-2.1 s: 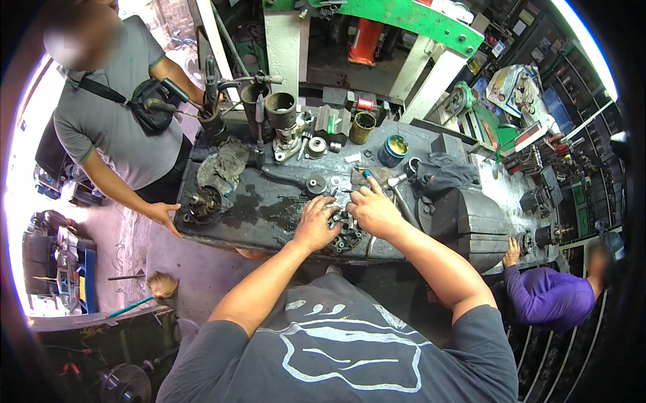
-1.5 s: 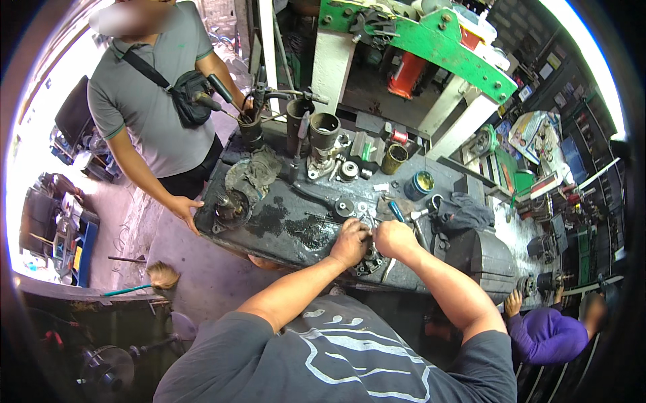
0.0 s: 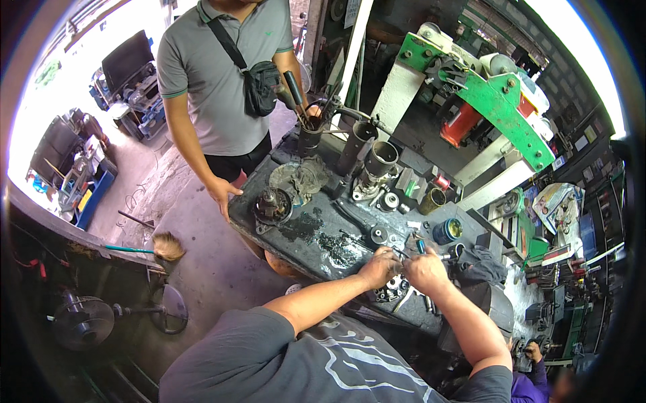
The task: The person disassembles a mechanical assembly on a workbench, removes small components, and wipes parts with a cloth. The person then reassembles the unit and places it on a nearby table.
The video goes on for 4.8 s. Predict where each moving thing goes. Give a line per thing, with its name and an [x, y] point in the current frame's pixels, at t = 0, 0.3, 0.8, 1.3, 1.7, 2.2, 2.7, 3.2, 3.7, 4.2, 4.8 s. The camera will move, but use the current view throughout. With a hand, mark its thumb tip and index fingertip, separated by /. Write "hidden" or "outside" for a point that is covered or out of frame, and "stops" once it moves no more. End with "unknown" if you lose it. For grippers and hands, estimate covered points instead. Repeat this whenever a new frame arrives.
left hand: [396, 273]/[398, 267] [397, 274]/[399, 268] [392, 270]/[397, 263] [399, 274]/[399, 269] [398, 273]/[395, 266] [394, 277]/[396, 266] [394, 276]/[395, 268] [388, 272]/[392, 264] [372, 281]/[377, 264] [380, 275]/[391, 266] [390, 273]/[391, 267]
right hand: [406, 272]/[410, 270] [409, 263]/[408, 255] [403, 273]/[406, 270] [404, 267]/[409, 268] [407, 271]/[410, 269] [399, 268]/[407, 268] [403, 275]/[409, 271] [399, 278]/[403, 274] [402, 272]/[397, 263] [389, 275]/[398, 276] [398, 260]/[406, 261]

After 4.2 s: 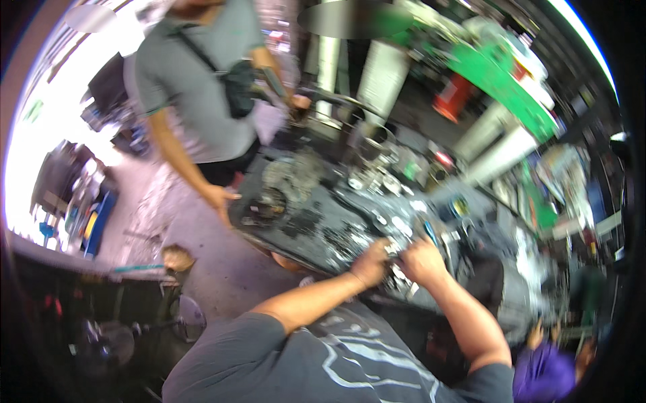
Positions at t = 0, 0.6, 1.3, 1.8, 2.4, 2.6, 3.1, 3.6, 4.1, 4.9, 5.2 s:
silver alternator housing with copper windings: [396, 276] [402, 264] [400, 267] [403, 267] [399, 267] [397, 277] [394, 271] [392, 272] [395, 271] [389, 274] [392, 269]
small metal socket wrench: hidden [402, 245] [398, 246] hidden hidden hidden hidden [387, 275] [387, 276] [385, 277] [475, 247]
left hand: [388, 263]/[398, 252] [398, 259]/[399, 252] [400, 264]/[403, 253] [398, 266]/[401, 247] [394, 295]/[395, 249] [393, 295]/[387, 255] [390, 295]/[390, 254] [391, 296]/[388, 258] [390, 294]/[387, 252] [388, 295]/[381, 256] [386, 288]/[387, 250]
right hand: [397, 262]/[406, 262] [405, 246]/[413, 246] [397, 247]/[405, 254] [405, 259]/[401, 256] [402, 261]/[403, 257] [396, 268]/[399, 264] [395, 266]/[398, 266] [385, 266]/[395, 267] [396, 264]/[399, 263] [385, 266]/[392, 266] [473, 227]/[473, 230]

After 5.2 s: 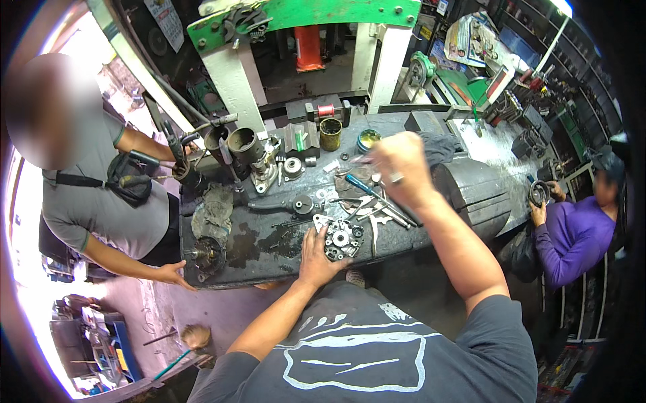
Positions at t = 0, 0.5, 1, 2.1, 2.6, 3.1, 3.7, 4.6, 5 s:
small metal socket wrench: [392, 174] [458, 180] [456, 176] stops
left hand: [348, 259]/[325, 226] [350, 228]/[343, 221] [349, 228]/[350, 215] stops
right hand: [375, 157]/[379, 161] [463, 174]/[460, 170] [457, 167]/[453, 168] [455, 170]/[453, 168] stops

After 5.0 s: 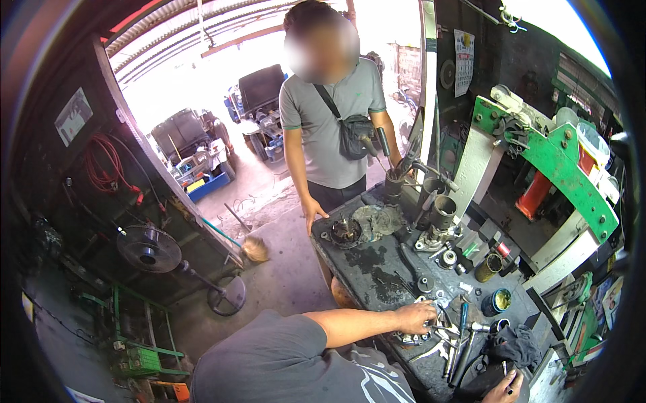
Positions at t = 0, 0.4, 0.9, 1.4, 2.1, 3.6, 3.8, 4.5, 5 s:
silver alternator housing with copper windings: [415, 328] [415, 328] [415, 328] [415, 329] [415, 328] [417, 335] [418, 336] [424, 343] [428, 340]
small metal socket wrench: [506, 377] [506, 377] [506, 377] [506, 377] [506, 376] [439, 325] [439, 323] [443, 330] [443, 327]
left hand: [426, 330]/[432, 324] [427, 331]/[432, 325] [425, 332]/[431, 327] [427, 329]/[432, 322] [427, 330]/[430, 323] [426, 338]/[434, 329] [428, 337]/[430, 333] [434, 337]/[436, 336] [438, 338]/[439, 337]
right hand: [514, 369]/[514, 370] [514, 368]/[513, 370] [514, 369]/[513, 370] [513, 369]/[512, 371] [513, 369]/[513, 369] [438, 337]/[437, 333] [440, 334]/[441, 331] [440, 329]/[446, 340] [442, 338]/[444, 334]

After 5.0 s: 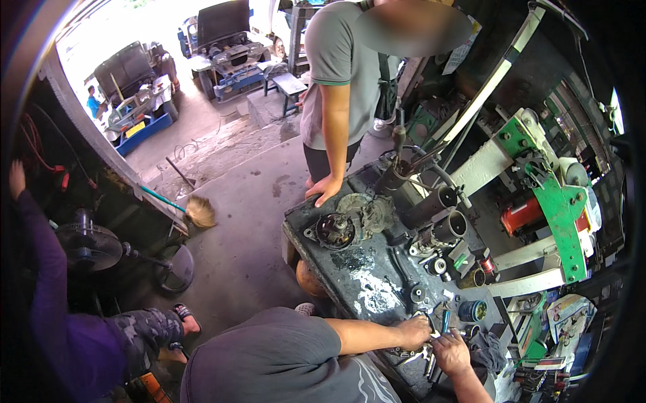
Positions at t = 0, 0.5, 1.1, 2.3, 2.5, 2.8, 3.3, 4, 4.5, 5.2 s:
small metal socket wrench: [433, 339] [430, 341] [426, 343] [425, 340] [425, 338] [426, 337] [428, 337] [426, 335] [424, 342] [422, 350]

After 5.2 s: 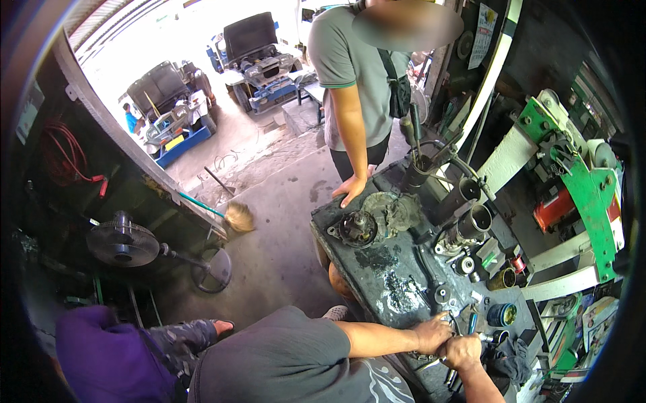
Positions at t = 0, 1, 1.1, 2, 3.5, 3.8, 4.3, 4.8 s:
silver alternator housing with copper windings: [428, 346] [423, 336] [421, 336] [422, 337] [416, 332] [414, 332] [437, 351] hidden
small metal socket wrench: [444, 356] [429, 395] [432, 390] [481, 352] [481, 352] hidden hidden hidden
dark grey cloth: [511, 359] [511, 359] [511, 359] [511, 359] [511, 359] [511, 359] [532, 358] [490, 374]
left hand: [440, 346]/[443, 340] [424, 322]/[434, 312] [409, 314]/[418, 303] [407, 355]/[428, 313] [415, 313]/[405, 313] [407, 329]/[406, 308] [461, 314]/[464, 297] [500, 371]/[494, 373]
right hand: [446, 350]/[451, 354] [427, 391]/[425, 389] [430, 388]/[434, 385] [440, 343]/[428, 337] [424, 345]/[436, 340] [474, 342]/[489, 337] [551, 362]/[552, 356] [493, 381]/[503, 379]

